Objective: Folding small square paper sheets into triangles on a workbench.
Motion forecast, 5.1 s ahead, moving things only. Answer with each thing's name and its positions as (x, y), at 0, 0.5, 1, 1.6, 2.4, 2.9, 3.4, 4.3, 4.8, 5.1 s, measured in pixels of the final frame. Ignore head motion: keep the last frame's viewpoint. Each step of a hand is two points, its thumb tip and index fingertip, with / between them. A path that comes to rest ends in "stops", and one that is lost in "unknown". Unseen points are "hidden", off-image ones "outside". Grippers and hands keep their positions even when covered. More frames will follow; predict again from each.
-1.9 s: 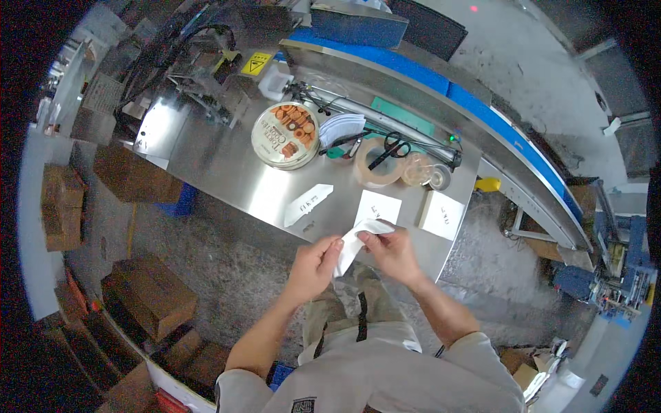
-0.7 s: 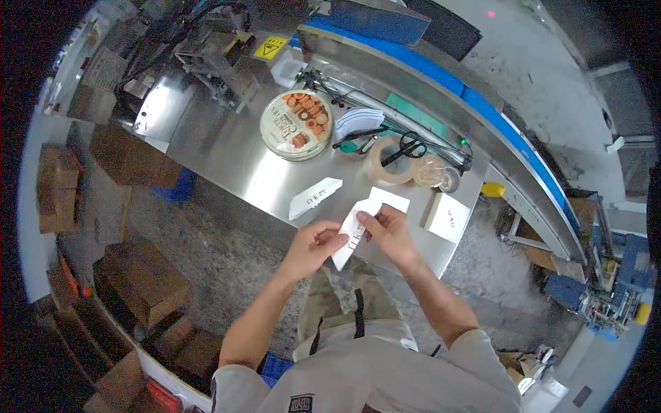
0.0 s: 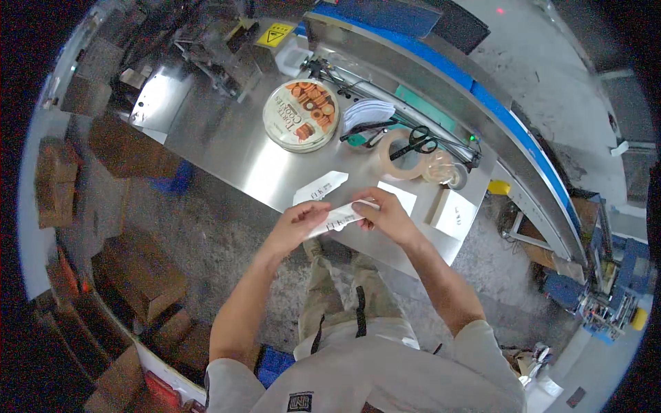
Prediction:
white printed paper sheet: (340, 218) (339, 206) (324, 188) (330, 188) (324, 190) hidden hidden hidden hidden hidden
white printed paper sheet: (400, 197) (400, 197) (400, 197) (400, 197) (400, 197) (387, 209) (379, 221) (362, 230) (369, 240) (371, 247)
left hand: (331, 218)/(334, 213) (324, 211)/(326, 200) (310, 187)/(302, 189) (319, 192)/(311, 194) (311, 197)/(303, 200) (345, 223)/(336, 216) (354, 219)/(355, 207) (344, 240)/(344, 232) (355, 245)/(353, 229) (357, 249)/(356, 235)
right hand: (359, 205)/(357, 205) (357, 202)/(358, 191) (338, 183)/(341, 170) (318, 217)/(321, 186) (347, 206)/(354, 183) (398, 215)/(405, 201) (404, 222)/(396, 211) (385, 233)/(384, 227) (387, 233)/(388, 212) (385, 239)/(385, 218)

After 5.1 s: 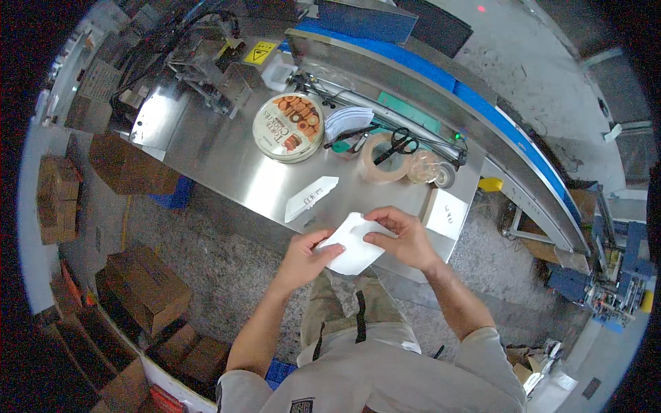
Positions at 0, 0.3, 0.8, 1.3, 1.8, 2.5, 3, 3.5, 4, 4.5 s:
white printed paper sheet: (353, 245) (355, 248) (354, 247) (353, 235) (357, 249) (368, 265) (362, 238) (363, 234) (358, 220) (361, 243)
left hand: (344, 250)/(344, 236) (346, 252)/(346, 237) (345, 250)/(346, 236) (344, 244)/(344, 234) (333, 242)/(339, 237) (358, 256)/(360, 256) (350, 241)/(351, 244) (345, 250)/(351, 252) (345, 223)/(351, 225) (348, 248)/(352, 240)
right hand: (372, 239)/(370, 218) (371, 242)/(370, 221) (372, 240)/(374, 227) (375, 233)/(378, 226) (382, 239)/(376, 230) (398, 249)/(389, 256) (374, 237)/(369, 233) (372, 230)/(368, 230) (370, 234)/(363, 226) (375, 254)/(370, 247)

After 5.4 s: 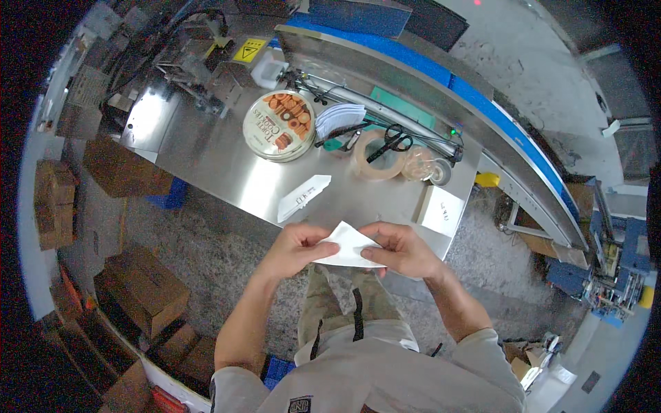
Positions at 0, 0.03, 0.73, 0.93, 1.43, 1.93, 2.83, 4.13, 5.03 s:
white printed paper sheet: (348, 247) (349, 247) (344, 260) (350, 266) (361, 285) (357, 230) (343, 238) (309, 194) hidden
stack of folded white papers: (304, 196) (304, 196) (304, 196) (304, 196) (304, 196) (304, 196) (304, 196) (307, 197) (314, 229)
left hand: (337, 251)/(342, 241) (335, 251)/(340, 243) (320, 253)/(325, 243) (342, 262)/(344, 256) (350, 286)/(350, 281) (337, 249)/(337, 246) (337, 226)/(346, 231) (302, 198)/(295, 194) (313, 238)/(315, 230)
right hand: (367, 253)/(356, 239) (367, 252)/(357, 239) (375, 253)/(369, 257) (375, 261)/(368, 266) (368, 280)/(365, 272) (347, 254)/(346, 235) (358, 246)/(351, 235) (320, 189)/(327, 183) (334, 234)/(326, 224)

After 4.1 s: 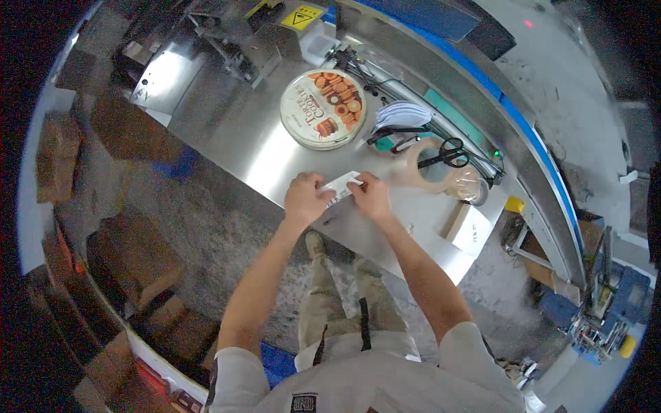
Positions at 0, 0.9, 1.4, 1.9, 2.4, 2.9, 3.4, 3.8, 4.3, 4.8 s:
stack of folded white papers: (339, 192) (353, 238) (418, 369) (375, 390) outside outside outside outside (155, 412) (147, 408)
left hand: (331, 192)/(324, 186) (347, 244)/(350, 236) (405, 377)/(400, 366) (377, 401)/(365, 394) outside outside outside outside outside (152, 412)/(151, 410)
right hand: (352, 184)/(360, 179) (369, 243)/(363, 230) (433, 365)/(432, 354) (392, 382)/(380, 371) outside outside outside outside (146, 408)/(144, 411) (139, 402)/(138, 406)

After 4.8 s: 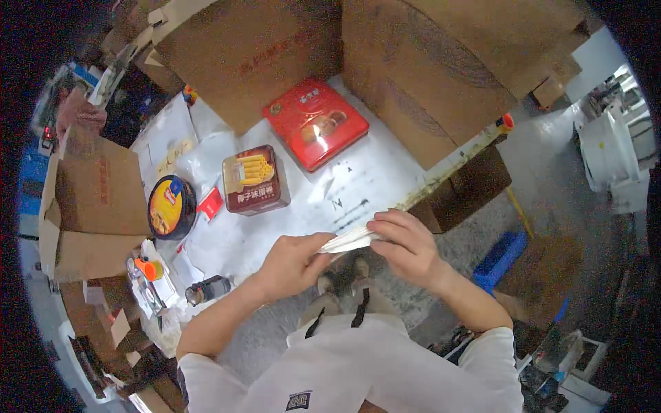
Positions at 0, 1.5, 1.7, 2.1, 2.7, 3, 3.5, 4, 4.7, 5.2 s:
stack of folded white papers: (349, 241) (344, 245) (343, 244) (335, 224) (341, 228) (342, 212) (345, 203) (349, 204) (345, 205) hidden
folded white paper: (321, 190) (321, 190) (321, 190) (322, 189) (331, 190) (340, 203) (345, 203) hidden hidden hidden
left hand: (335, 256)/(337, 247) (324, 260)/(335, 243) (327, 260)/(332, 246) (326, 196)/(315, 188) (324, 199)/(324, 192) (326, 213)/(329, 207) (339, 225)/(338, 208) (346, 228)/(336, 207) (342, 229)/(331, 206) (379, 357)/(382, 352)
right hand: (384, 248)/(380, 240) (373, 257)/(363, 241) (363, 249)/(356, 234) (351, 225)/(352, 218) (356, 230)/(356, 223) (354, 214)/(358, 203) (358, 201)/(358, 189) (340, 228)/(337, 201) (403, 283)/(412, 274) (394, 411)/(392, 411)

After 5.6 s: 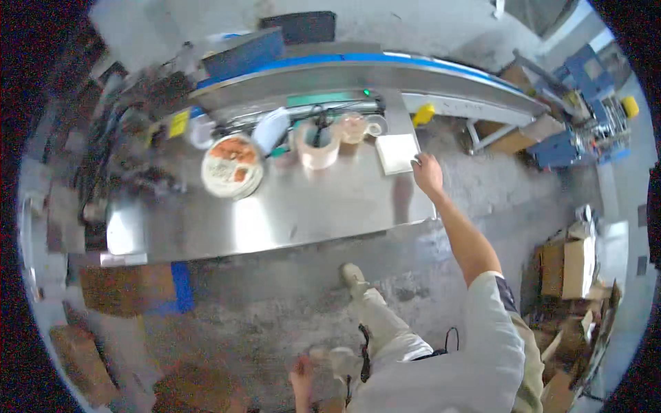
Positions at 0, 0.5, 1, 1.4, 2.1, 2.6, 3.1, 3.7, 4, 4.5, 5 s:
white printed paper sheet: (398, 153) (400, 154) (392, 160) (370, 235) (386, 289) (403, 329) (414, 316) (361, 225) (391, 284) (391, 309) (398, 302)
left hand: (306, 366)/(306, 363) (318, 311)/(315, 304) (379, 197)/(363, 177) (342, 231)/(349, 217) (342, 284)/(347, 263) (365, 299)/(373, 265) (394, 308)/(388, 300) (347, 255)/(359, 249) (367, 299)/(358, 250) (345, 308)/(351, 303) (380, 312)/(376, 308)
right hand: (411, 166)/(413, 164) (410, 159)/(410, 160) (408, 174)/(412, 173) (426, 232)/(424, 164) (428, 267)/(413, 248) (461, 285)/(453, 293) (427, 296)/(415, 268) (382, 244)/(370, 214) (404, 283)/(386, 257) (426, 288)/(421, 295) (424, 258)/(408, 247)

